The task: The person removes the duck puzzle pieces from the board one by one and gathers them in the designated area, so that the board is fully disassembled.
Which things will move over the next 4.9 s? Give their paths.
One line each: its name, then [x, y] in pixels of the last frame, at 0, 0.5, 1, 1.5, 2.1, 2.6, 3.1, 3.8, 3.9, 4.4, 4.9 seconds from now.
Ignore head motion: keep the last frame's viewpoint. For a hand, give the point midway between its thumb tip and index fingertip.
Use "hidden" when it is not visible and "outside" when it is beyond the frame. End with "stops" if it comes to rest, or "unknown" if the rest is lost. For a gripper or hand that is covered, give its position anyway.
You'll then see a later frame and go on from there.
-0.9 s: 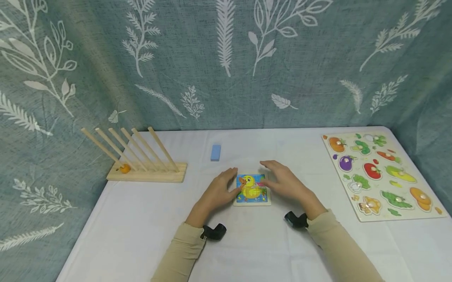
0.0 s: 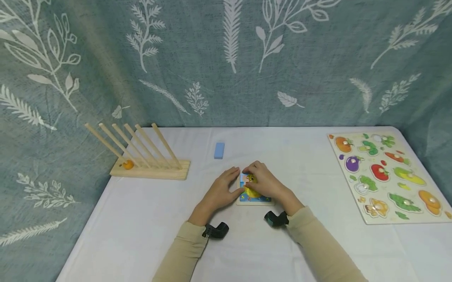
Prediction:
blue jigsaw piece with orange beak tip: [244, 179] [245, 176] [270, 168] [283, 167] stops
right hand: [234, 177] [236, 173] [259, 165] [274, 164] [274, 164] [264, 165] [244, 172] [241, 178] [241, 178] [243, 175] [247, 172]

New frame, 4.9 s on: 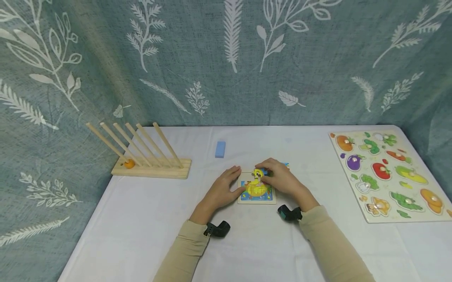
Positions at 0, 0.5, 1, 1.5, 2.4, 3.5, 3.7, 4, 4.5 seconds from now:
jigsaw piece with yellow duck head: [260, 173] [282, 166] [299, 166] stops
right hand: [248, 171] [270, 165] [288, 164] [288, 165] [281, 163] [252, 179] [252, 180] [254, 176] [255, 173]

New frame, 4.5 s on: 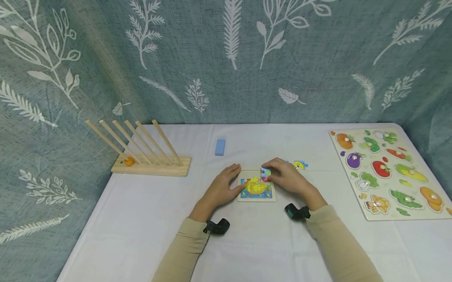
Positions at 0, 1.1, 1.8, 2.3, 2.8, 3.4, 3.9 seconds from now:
blue, green and pink corner jigsaw piece: [266, 173] [311, 163] [315, 165] stops
right hand: [255, 171] [298, 160] [303, 163] [301, 159] [273, 164] [238, 179] [234, 182]

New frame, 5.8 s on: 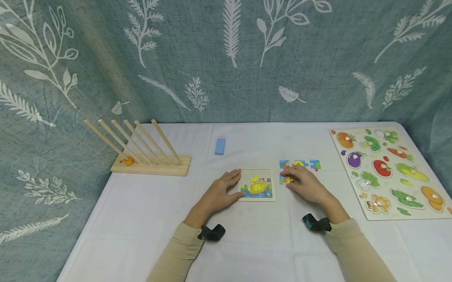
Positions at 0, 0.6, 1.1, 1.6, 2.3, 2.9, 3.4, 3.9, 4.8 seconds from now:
yellow duck body jigsaw piece: [256, 183] [256, 183] [256, 183] [256, 183] [256, 183] [256, 183] [273, 178] [298, 178] [302, 180]
right hand: [273, 178] [274, 176] [270, 176] [250, 180] [245, 180] [245, 178] [263, 173] [287, 174] [291, 175]

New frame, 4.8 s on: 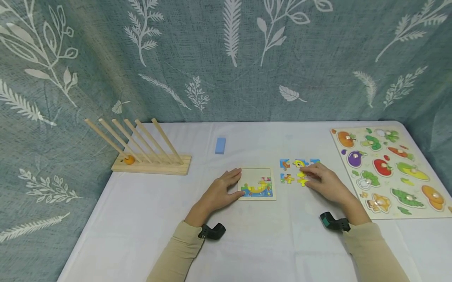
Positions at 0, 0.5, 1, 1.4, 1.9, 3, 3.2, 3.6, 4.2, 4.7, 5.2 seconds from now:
pink and yellow duck tail jigsaw piece: [266, 182] [266, 182] [266, 182] [266, 182] [266, 182] [286, 176] [301, 175] [317, 177] stops
right hand: [291, 174] [286, 173] [266, 176] [254, 179] [254, 182] [275, 172] [288, 171] [303, 174] [305, 177] [297, 175] [262, 180]

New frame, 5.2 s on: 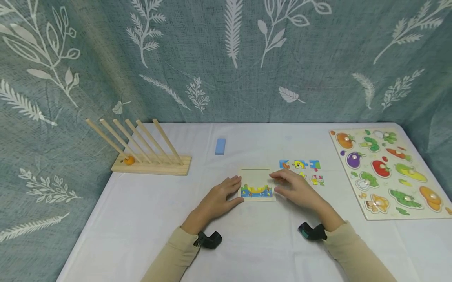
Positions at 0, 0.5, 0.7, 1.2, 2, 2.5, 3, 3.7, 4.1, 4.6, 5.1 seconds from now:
blue water corner jigsaw piece with green tab: [245, 192] [245, 192] [245, 192] [246, 191] [254, 189] [282, 188] [286, 193] [286, 193] [285, 193] [285, 193] hidden
right hand: [262, 181] [236, 187] [236, 188] [236, 188] [245, 184] [272, 184] [276, 189] [275, 190] [276, 189] [260, 188] [247, 187]

